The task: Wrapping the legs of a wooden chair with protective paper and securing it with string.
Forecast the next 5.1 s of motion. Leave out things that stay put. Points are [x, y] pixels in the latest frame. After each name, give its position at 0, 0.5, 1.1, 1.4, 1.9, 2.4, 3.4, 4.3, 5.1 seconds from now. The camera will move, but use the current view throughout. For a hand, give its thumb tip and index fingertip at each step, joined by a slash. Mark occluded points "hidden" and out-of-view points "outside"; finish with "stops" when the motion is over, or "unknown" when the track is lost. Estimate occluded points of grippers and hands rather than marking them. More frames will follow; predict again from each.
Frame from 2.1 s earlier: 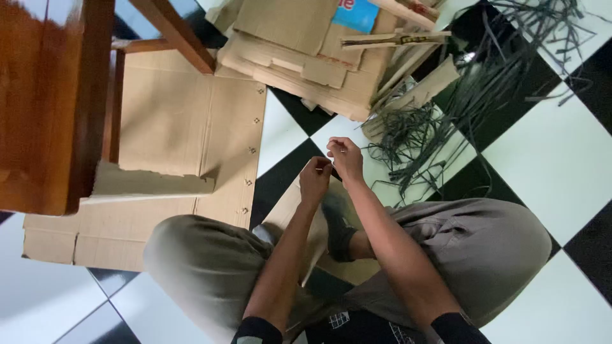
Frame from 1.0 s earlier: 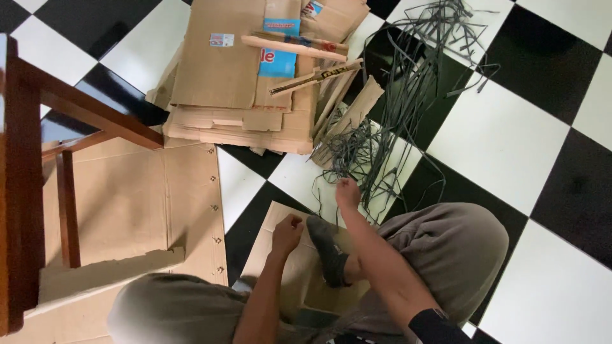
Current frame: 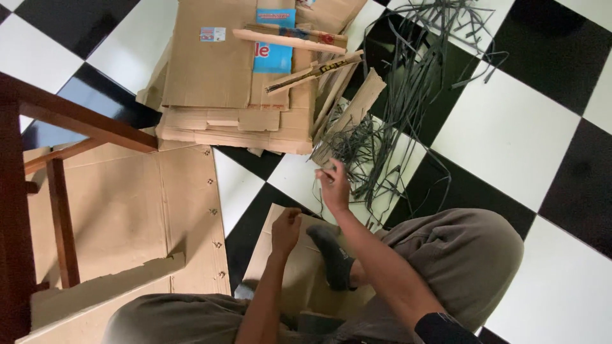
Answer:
black plastic string: [326, 169] [263, 193] [185, 252] [134, 292] [94, 293] [79, 262] [67, 310] [45, 335] [60, 321]
left hand: [299, 215]/[300, 212] [259, 189]/[264, 189] [184, 249]/[188, 247] [135, 290]/[143, 288] [53, 330]/[48, 323] [88, 280]/[44, 297] [32, 342]/[29, 307] [40, 336]/[54, 331] [61, 323]/[67, 320]
right hand: [318, 172]/[329, 159] [268, 194]/[269, 196] [181, 261]/[179, 247] [134, 298]/[140, 293] [132, 277]/[145, 274] [86, 263]/[93, 260] [68, 324]/[84, 293] [59, 326]/[69, 290] [68, 321]/[71, 325]

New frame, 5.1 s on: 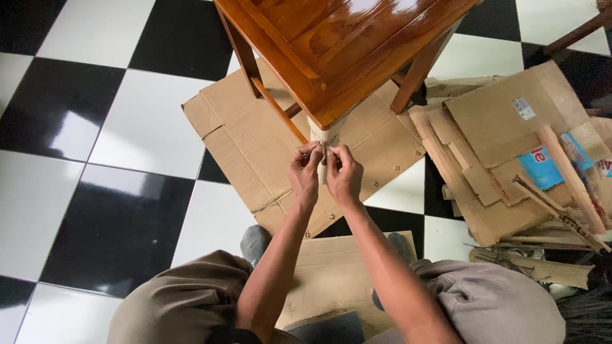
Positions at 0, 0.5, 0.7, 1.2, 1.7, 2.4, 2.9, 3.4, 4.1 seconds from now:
left hand: [321, 146]/[320, 148] [327, 151]/[324, 151] [327, 152]/[324, 152] [329, 157]/[330, 155] [331, 163]/[328, 156] [322, 148]/[320, 151] [325, 143]/[323, 147] [322, 149]/[316, 144] [322, 149]/[320, 146]
right hand: [330, 151]/[328, 154] [327, 162]/[323, 169] [325, 167]/[324, 173] [326, 145]/[325, 149] [324, 147]/[326, 151] [329, 155]/[324, 149] [327, 157]/[326, 153] [328, 153]/[330, 150] [326, 153]/[324, 150]

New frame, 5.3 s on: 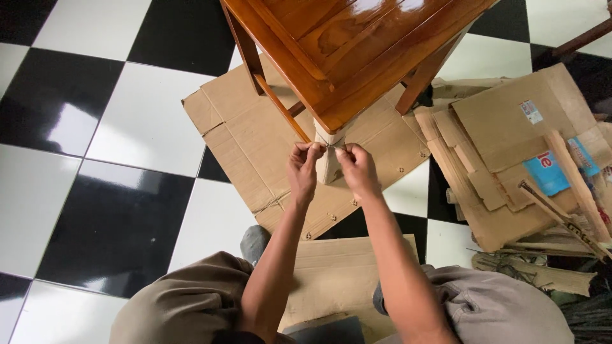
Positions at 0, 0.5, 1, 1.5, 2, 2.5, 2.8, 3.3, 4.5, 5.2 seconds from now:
left hand: [317, 144]/[317, 146] [328, 152]/[325, 153] [318, 145]/[323, 145] [324, 148]/[325, 148] [321, 146]/[323, 146] [323, 146]/[324, 147] [324, 150]/[325, 149] [322, 153]/[324, 146] [321, 149]/[324, 146] [324, 145]/[323, 144]
right hand: [336, 152]/[336, 156] [332, 150]/[326, 144] [331, 149]/[326, 145] [332, 152]/[326, 146] [329, 149]/[336, 150] [329, 150]/[325, 146] [329, 150]/[326, 146] [329, 152]/[329, 148] [332, 152]/[335, 149] [330, 157]/[336, 153]

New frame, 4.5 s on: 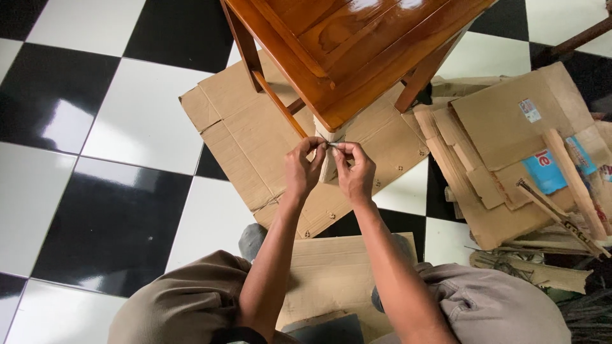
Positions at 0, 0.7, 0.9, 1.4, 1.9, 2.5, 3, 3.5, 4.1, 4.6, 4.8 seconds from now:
left hand: [322, 147]/[325, 144] [325, 143]/[324, 142] [330, 147]/[330, 149] [333, 146]/[332, 147] [331, 146]/[329, 146] [330, 152]/[330, 158] [366, 190]/[363, 195] [402, 229]/[399, 227] [399, 239]/[395, 236] [394, 238]/[389, 235] [393, 236]/[389, 235]
right hand: [334, 150]/[337, 147] [331, 155]/[337, 151] [332, 156]/[335, 154] [335, 160]/[333, 156] [331, 162]/[329, 160] [335, 185]/[340, 186] [381, 191]/[382, 192] [433, 235]/[435, 235] [484, 265]/[509, 273] [433, 255]/[434, 252] [465, 258]/[466, 262]

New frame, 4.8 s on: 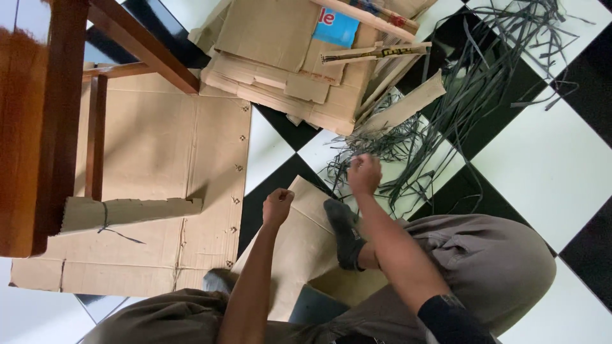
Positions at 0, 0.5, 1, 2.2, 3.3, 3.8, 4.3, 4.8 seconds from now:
black plastic string: hidden [358, 140] [334, 150] [215, 193] [152, 196] [154, 204] [166, 229] [172, 224]
left hand: [292, 196]/[291, 195] [289, 197]/[287, 197] [295, 188]/[294, 186] [214, 200]/[224, 202] [141, 249]/[140, 241] [131, 224]/[126, 217] [147, 237]/[151, 234] [168, 225]/[171, 227]
right hand: [354, 159]/[358, 160] [355, 157]/[358, 146] [344, 151]/[347, 144] [194, 172]/[194, 142] [161, 200]/[157, 191] [140, 203]/[138, 203] [165, 216]/[166, 209] [176, 227]/[174, 224]

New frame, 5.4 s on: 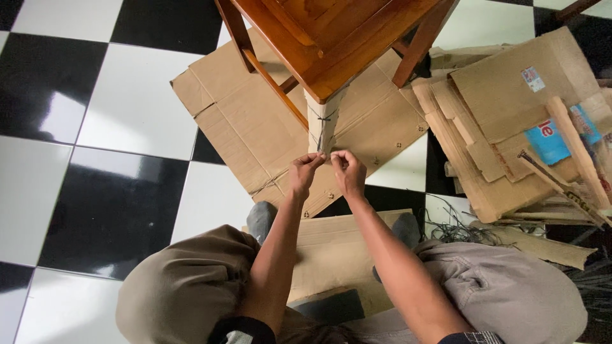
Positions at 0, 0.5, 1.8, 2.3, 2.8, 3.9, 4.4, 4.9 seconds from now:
left hand: [326, 155]/[324, 156] [325, 165]/[325, 161] [316, 159]/[318, 154] [317, 150]/[318, 148] [321, 160]/[321, 149] [310, 152]/[310, 150] [325, 155]/[322, 156] [325, 159]/[323, 160]
right hand: [333, 158]/[333, 157] [322, 154]/[325, 154] [325, 156]/[321, 152] [324, 156]/[324, 154] [326, 157]/[323, 153] [336, 152]/[339, 150] [328, 160]/[329, 164] [325, 153]/[327, 154]

